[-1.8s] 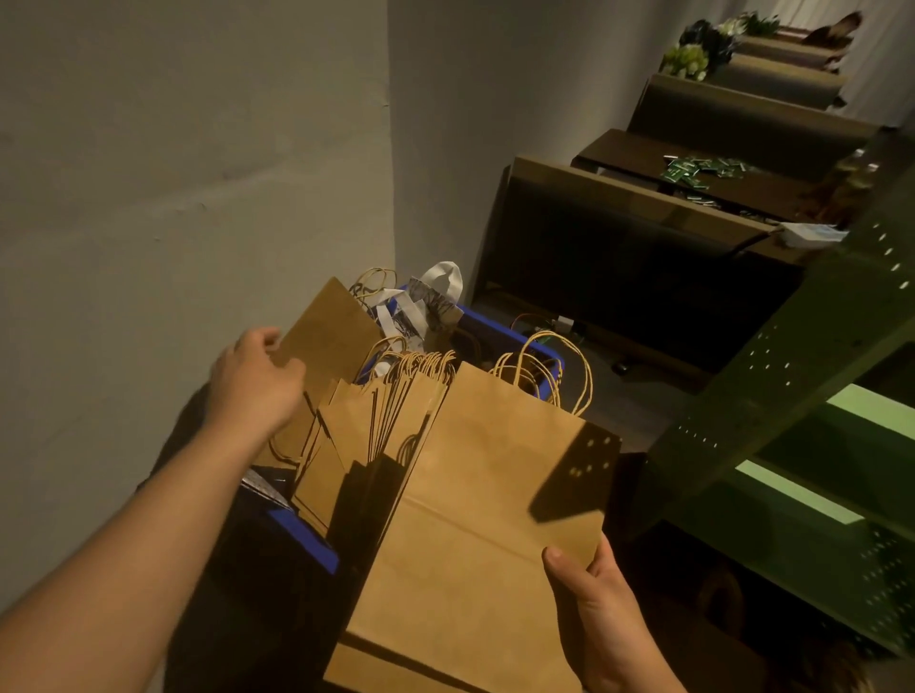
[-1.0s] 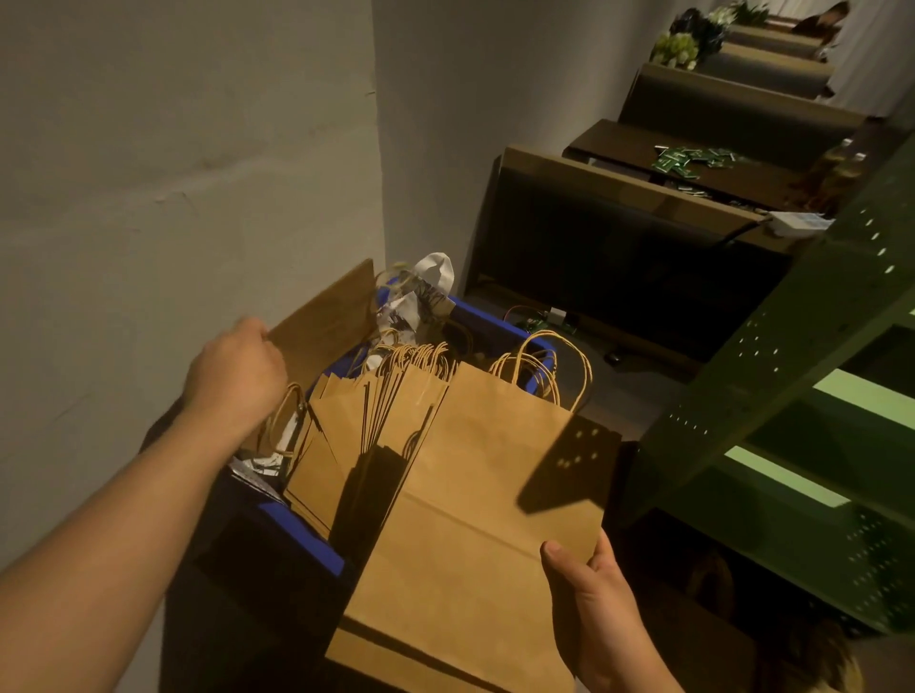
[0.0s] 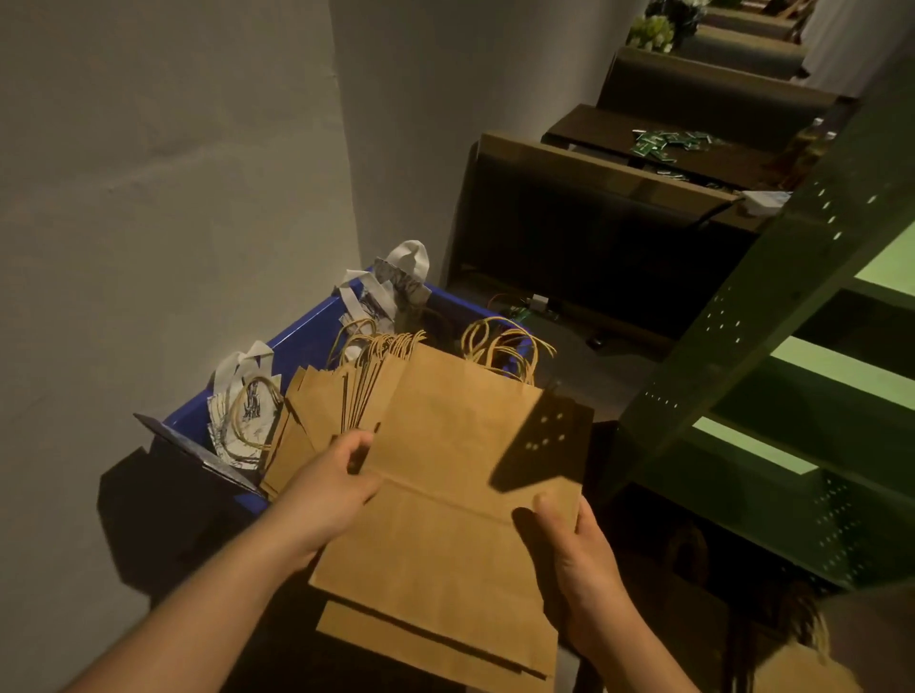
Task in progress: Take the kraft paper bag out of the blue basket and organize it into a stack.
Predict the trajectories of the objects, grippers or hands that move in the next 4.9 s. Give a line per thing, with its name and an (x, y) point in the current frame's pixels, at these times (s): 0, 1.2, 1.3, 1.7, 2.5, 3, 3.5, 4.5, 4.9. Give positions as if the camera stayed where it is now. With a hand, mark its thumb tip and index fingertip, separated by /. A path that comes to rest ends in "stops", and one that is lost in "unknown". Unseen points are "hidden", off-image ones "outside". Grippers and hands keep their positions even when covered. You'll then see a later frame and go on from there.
stack of wide kraft paper bags: (460, 507) (549, 637) (544, 631) (508, 605) (499, 600) (496, 600) (504, 606) (494, 616) (494, 616)
left hand: (388, 478)/(387, 437) (486, 588)/(443, 577) (473, 602)/(434, 597) (428, 625)/(395, 616) (407, 671)/(396, 594) (417, 677)/(393, 585) (421, 687)/(398, 588) (431, 627)/(421, 619) (480, 552)/(487, 555)
right hand: (533, 489)/(533, 479) (600, 623)/(606, 603) (593, 605)/(600, 592) (552, 597)/(571, 601) outside/(558, 668) outside/(539, 685) outside (533, 642)/(554, 618) (529, 526)/(523, 519)

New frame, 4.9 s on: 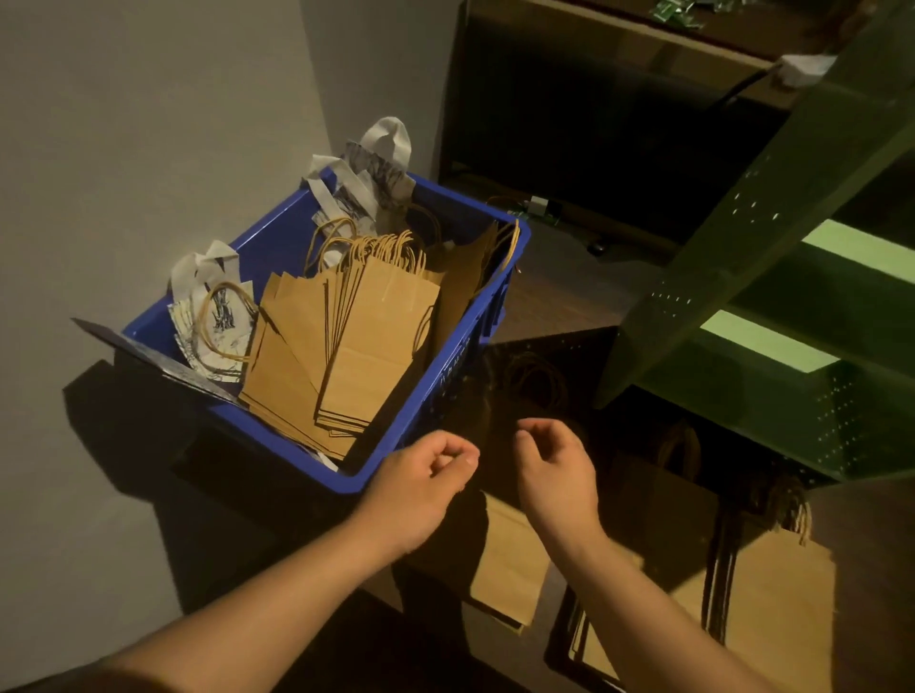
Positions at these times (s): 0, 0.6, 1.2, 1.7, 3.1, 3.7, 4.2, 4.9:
stack of narrow kraft paper bags: (379, 340) (382, 325) (388, 331) (400, 298) (483, 368) (478, 378) (481, 386) (499, 401)
left hand: (471, 453)/(478, 456) (360, 340)/(338, 321) (364, 356)/(347, 341) (354, 308)/(347, 291) (377, 349)/(334, 324) (372, 347)/(338, 342) (383, 351)/(345, 338) (386, 362)/(352, 353)
right hand: (521, 427)/(516, 420) (436, 324)/(427, 320) (444, 346)/(436, 340) (459, 335)/(458, 325) (515, 345)/(517, 347) (505, 353)/(510, 355) (512, 359)/(513, 359) (534, 374)/(533, 368)

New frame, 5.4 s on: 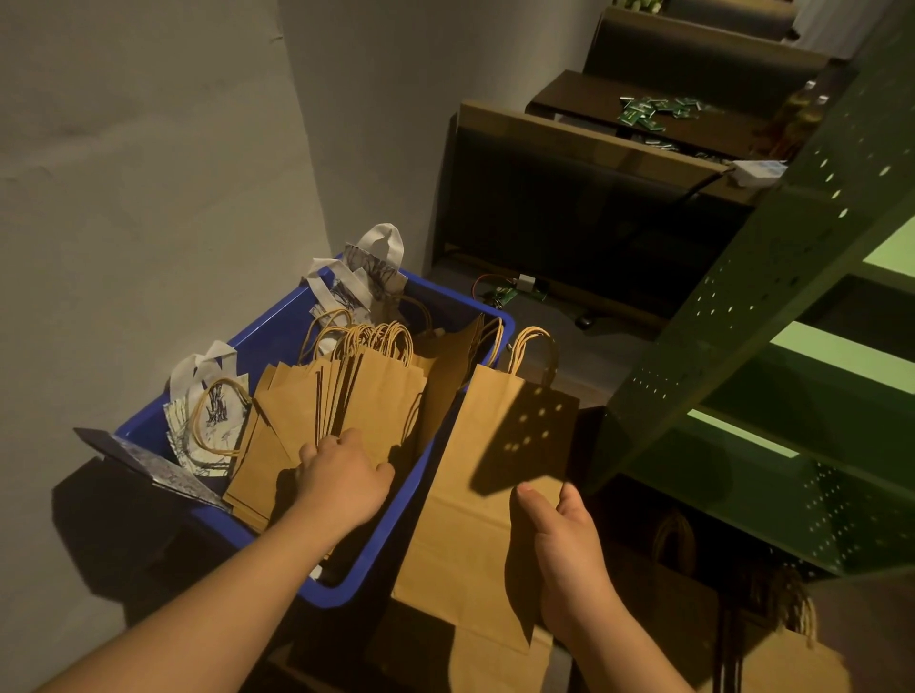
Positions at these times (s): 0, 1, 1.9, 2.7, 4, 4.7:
stack of narrow kraft paper bags: (486, 503) (488, 430) (488, 495) (474, 494) (482, 492) (483, 498)
bunch of narrow kraft paper bags: (375, 429) (404, 352) (439, 415) hidden hidden hidden
left hand: (385, 459)/(354, 432) (407, 391)/(375, 370) (466, 468)/(416, 429) (410, 416)/(416, 416) (371, 447)/(337, 435) (369, 444)/(347, 426)
right hand: (519, 481)/(519, 473) (531, 420)/(549, 405) (522, 481)/(521, 460) (510, 473)/(503, 457) (515, 469)/(510, 466) (516, 475)/(514, 469)

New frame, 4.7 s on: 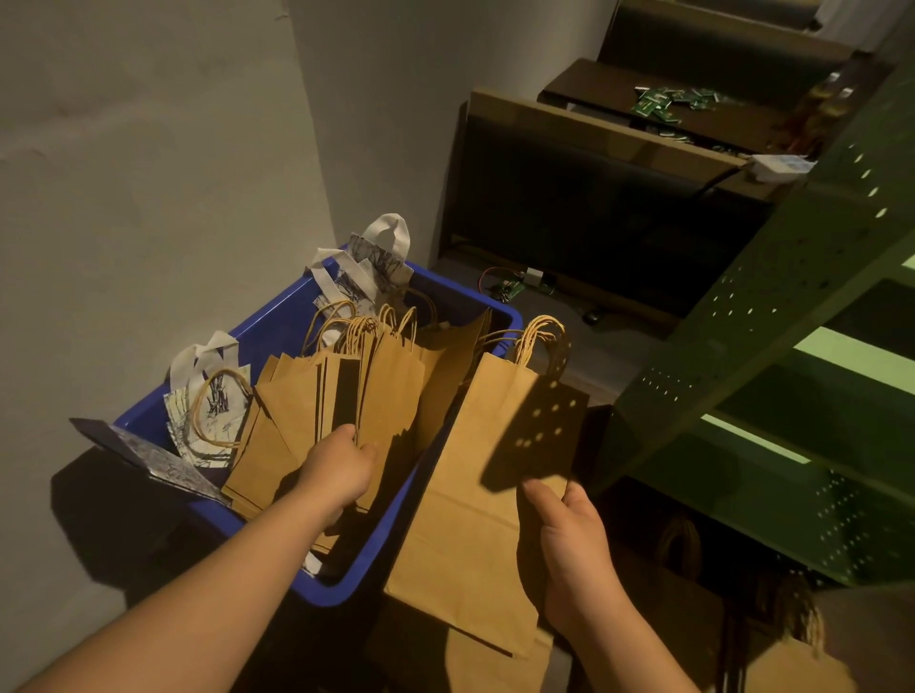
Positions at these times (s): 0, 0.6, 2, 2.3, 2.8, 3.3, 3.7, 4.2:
stack of narrow kraft paper bags: (486, 500) (492, 478) (512, 527) (506, 524) (487, 512) (493, 503) (500, 506) (500, 510)
bunch of narrow kraft paper bags: (383, 421) (374, 371) hidden hidden hidden hidden hidden hidden
bunch of narrow kraft paper bags: hidden hidden (367, 455) (367, 455) (367, 455) (357, 429) (364, 424) (384, 415)
left hand: (371, 440)/(349, 420) (337, 392)/(353, 377) (488, 456)/(475, 431) (484, 453)/(448, 422) (391, 417)/(397, 419) (360, 442)/(326, 439) (370, 439)/(332, 424) (369, 444)/(339, 407)
right hand: (521, 478)/(519, 471) (535, 458)/(520, 447) (542, 471)/(539, 445) (536, 475)/(529, 451) (531, 470)/(523, 455) (539, 462)/(535, 447) (546, 464)/(542, 455) (545, 467)/(547, 452)

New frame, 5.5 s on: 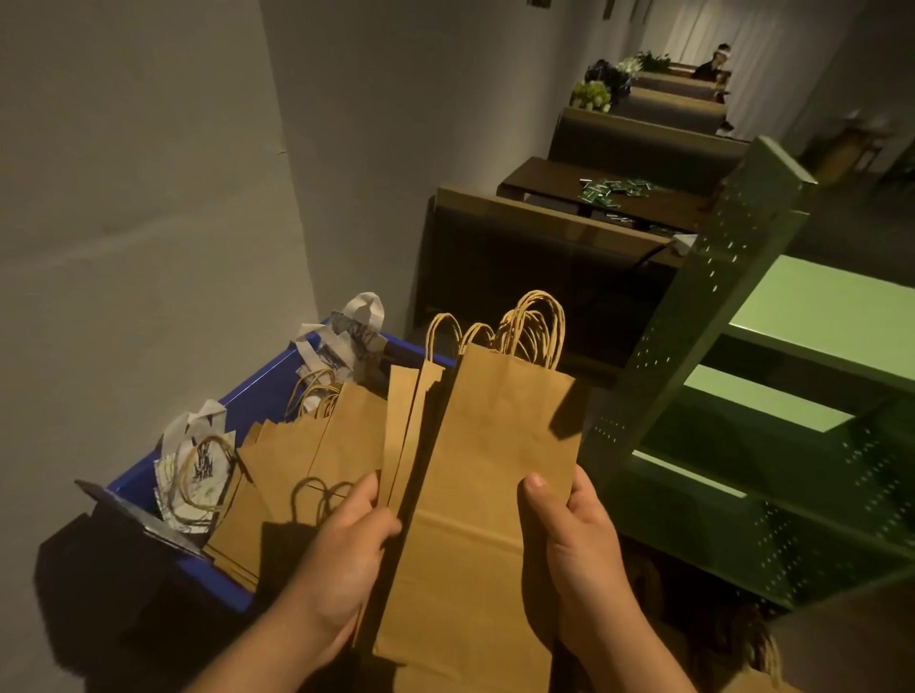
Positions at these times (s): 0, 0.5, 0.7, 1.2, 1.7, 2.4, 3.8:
stack of narrow kraft paper bags: (479, 514) (498, 526) (486, 539) (468, 539) (455, 538) (499, 632) outside
bunch of narrow kraft paper bags: (403, 464) (445, 447) hidden hidden hidden hidden hidden
left hand: (397, 511)/(375, 468) (458, 485)/(425, 463) (482, 463)/(434, 449) (455, 482)/(430, 456) (357, 481)/(369, 488) (501, 566)/(472, 526) outside/(587, 670)
right hand: (528, 474)/(527, 450) (534, 484)/(537, 453) (519, 492)/(522, 456) (493, 490)/(500, 477) (485, 490)/(504, 473) (532, 583)/(550, 564) outside

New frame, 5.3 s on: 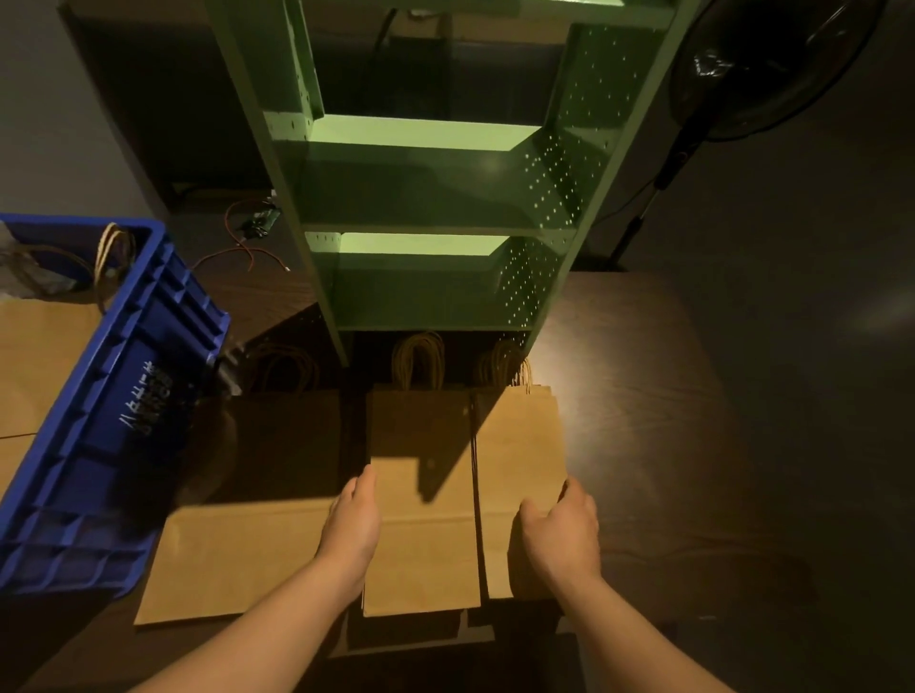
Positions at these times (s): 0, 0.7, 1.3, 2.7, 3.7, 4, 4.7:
stack of narrow kraft paper bags: (420, 497) (372, 474) (372, 474) hidden hidden hidden hidden
wide kraft paper bag: (40, 364) (40, 364) (40, 364) (20, 350) outside outside (29, 422)
left hand: (366, 458)/(363, 466) (304, 421)/(312, 410) outside outside outside outside outside
right hand: (525, 501)/(552, 482) (414, 444)/(423, 419) (95, 372)/(84, 369) (58, 288)/(45, 296) (37, 250)/(67, 283) outside/(72, 294) outside/(39, 331)

